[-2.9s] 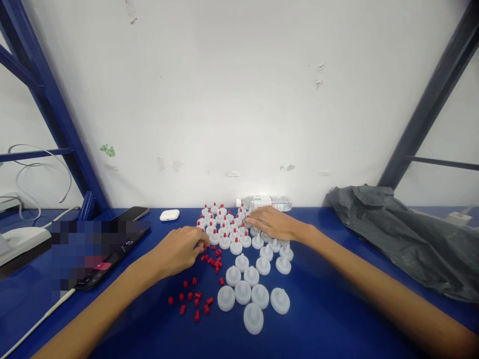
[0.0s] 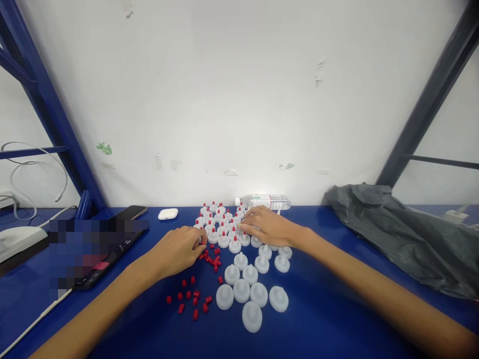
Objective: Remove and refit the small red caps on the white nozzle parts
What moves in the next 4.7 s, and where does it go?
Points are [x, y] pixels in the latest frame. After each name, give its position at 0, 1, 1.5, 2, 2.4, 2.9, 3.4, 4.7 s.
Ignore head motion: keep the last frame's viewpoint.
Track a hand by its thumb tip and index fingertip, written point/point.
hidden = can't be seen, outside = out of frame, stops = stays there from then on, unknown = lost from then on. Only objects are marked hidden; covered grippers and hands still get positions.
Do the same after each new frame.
white nozzle part: [245, 239] [245, 239] [245, 239] [245, 239] [245, 238] [235, 235] [231, 238] [245, 241]
white nozzle part: [242, 229] [227, 238] [245, 222] hidden hidden hidden hidden hidden
small red cap: [245, 232] [245, 232] [245, 232] [245, 232] [237, 234] [225, 238] [223, 235] [203, 243]
left hand: [203, 246]/[204, 248] [218, 232]/[214, 249] [204, 239]/[196, 248] [206, 245]/[197, 254] [210, 236]/[200, 250] [226, 244]/[216, 245] [224, 239]/[219, 250] [203, 247]/[203, 250]
right hand: [242, 228]/[241, 231] [228, 242]/[217, 228] [247, 218]/[242, 220] unknown

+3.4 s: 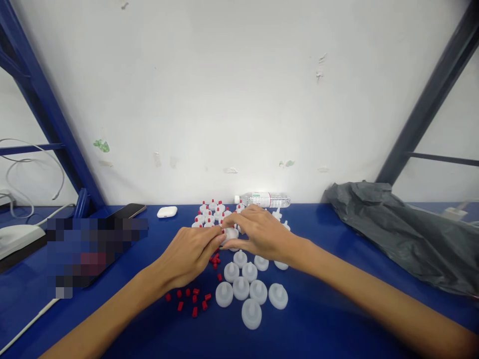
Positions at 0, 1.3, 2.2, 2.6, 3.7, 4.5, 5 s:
white nozzle part: [234, 243] [234, 243] [235, 244] [233, 240] [230, 229] [227, 237] [227, 235]
white nozzle part: [231, 235] [245, 239] hidden hidden hidden hidden hidden
small red cap: [234, 236] [234, 236] [235, 237] [231, 235] [218, 227] hidden hidden
small red cap: [222, 232] [202, 241] hidden hidden hidden hidden hidden
left hand: [223, 236]/[219, 248] [203, 245]/[202, 248] [209, 239]/[214, 247] [205, 242]/[205, 252] [231, 232]/[224, 231] [225, 229]/[216, 250] [225, 223]/[215, 245]
right hand: [223, 249]/[224, 229] [246, 235]/[250, 234] [238, 241]/[235, 242] [237, 237]/[237, 238] [225, 252]/[215, 230] [231, 245]/[225, 242] [234, 235]/[218, 238]

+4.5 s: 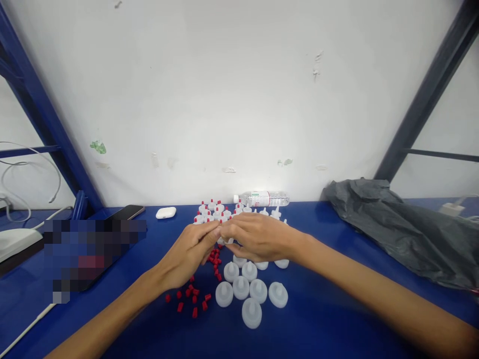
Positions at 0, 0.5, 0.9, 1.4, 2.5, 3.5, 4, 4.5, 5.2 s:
white nozzle part: [226, 237] [226, 235] [264, 180] [244, 226] [233, 246] stops
white nozzle part: [232, 233] [232, 233] [232, 233] [232, 233] [233, 232] [229, 237] [245, 209] [233, 231] [234, 236]
left hand: [224, 229]/[215, 251] [223, 223]/[214, 245] [204, 216]/[196, 231] [219, 240]/[218, 247] [211, 244]/[219, 246] [219, 235]/[221, 236] [208, 222]/[195, 237] [210, 244]/[210, 247] [213, 246]/[210, 252]
right hand: [230, 245]/[224, 242] [233, 234]/[216, 238] [264, 184]/[259, 181] [240, 229]/[233, 224] [233, 233]/[232, 233] [225, 245]/[211, 228] [241, 212]/[236, 208] [236, 231]/[231, 233] [235, 232]/[235, 234]

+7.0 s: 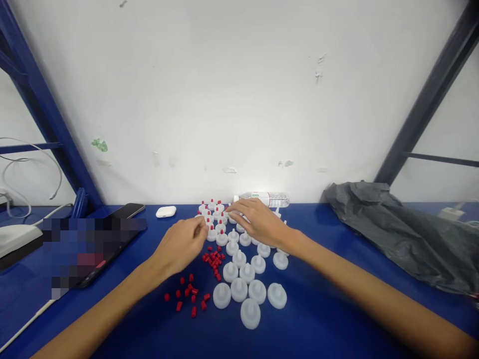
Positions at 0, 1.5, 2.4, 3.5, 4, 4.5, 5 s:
white nozzle part: hidden hidden [236, 216] [231, 201] [215, 223] [239, 205] hidden
left hand: [206, 226]/[198, 238] [215, 226]/[212, 226] [205, 240]/[203, 248] [207, 220]/[207, 223] [210, 221]/[210, 233] [203, 228]/[197, 240] [205, 245]/[204, 250]
right hand: [233, 216]/[227, 214] [228, 225]/[224, 218] [237, 217]/[233, 219] [228, 203]/[225, 201] [213, 236]/[206, 219] [238, 201]/[235, 203] [237, 204]/[237, 207]

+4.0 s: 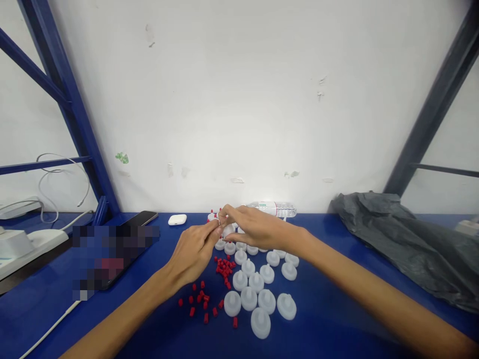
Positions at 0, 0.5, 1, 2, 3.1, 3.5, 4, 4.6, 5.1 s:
white nozzle part: [228, 230] [249, 214] hidden hidden hidden hidden hidden hidden hidden
white nozzle part: hidden hidden hidden [248, 210] [225, 218] [228, 227] [233, 219] [255, 214] hidden
left hand: [223, 229]/[222, 240] [216, 235]/[210, 246] [217, 252]/[216, 256] [220, 235]/[221, 240] [217, 222]/[215, 221] [221, 225]/[217, 227] [216, 220]/[210, 243] [212, 251]/[212, 256] [214, 255]/[214, 260]
right hand: [226, 242]/[220, 226] [248, 210]/[245, 211] [247, 213]/[246, 216] [251, 210]/[243, 203] [226, 221]/[222, 195] [222, 234]/[215, 223] [237, 219]/[230, 220] [251, 211]/[253, 212] [252, 210]/[251, 213]

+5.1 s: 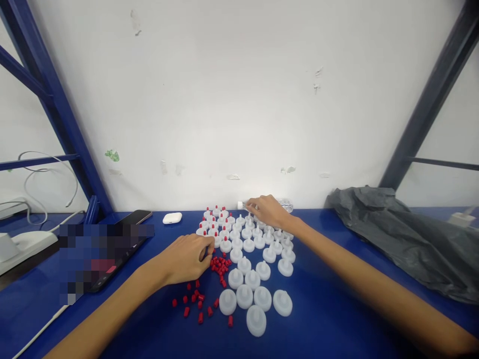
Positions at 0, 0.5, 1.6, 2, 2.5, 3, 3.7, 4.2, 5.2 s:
white nozzle part: [225, 246] [226, 245] [227, 229] [223, 233] [219, 228] [241, 204] [226, 246] stops
white nozzle part: [215, 241] [215, 241] [215, 241] [215, 241] [215, 241] [215, 241] [215, 241] [216, 239] [226, 225]
small red cap: [225, 238] hidden [219, 228] [215, 225] [209, 222] [204, 221] hidden hidden hidden
left hand: [209, 254]/[209, 259] [210, 232]/[210, 236] [220, 232]/[217, 235] [220, 232]/[221, 242] [213, 222]/[208, 235] [205, 226]/[195, 238] [211, 254]/[213, 259] [209, 250]/[212, 252] [214, 237]/[215, 239]
right hand: [247, 208]/[246, 210] [229, 246]/[224, 249] [221, 229]/[203, 209] [220, 231]/[197, 215] [213, 237]/[209, 224] [237, 207]/[234, 203] [225, 244]/[224, 245] [221, 237]/[226, 241] [226, 232]/[212, 212]

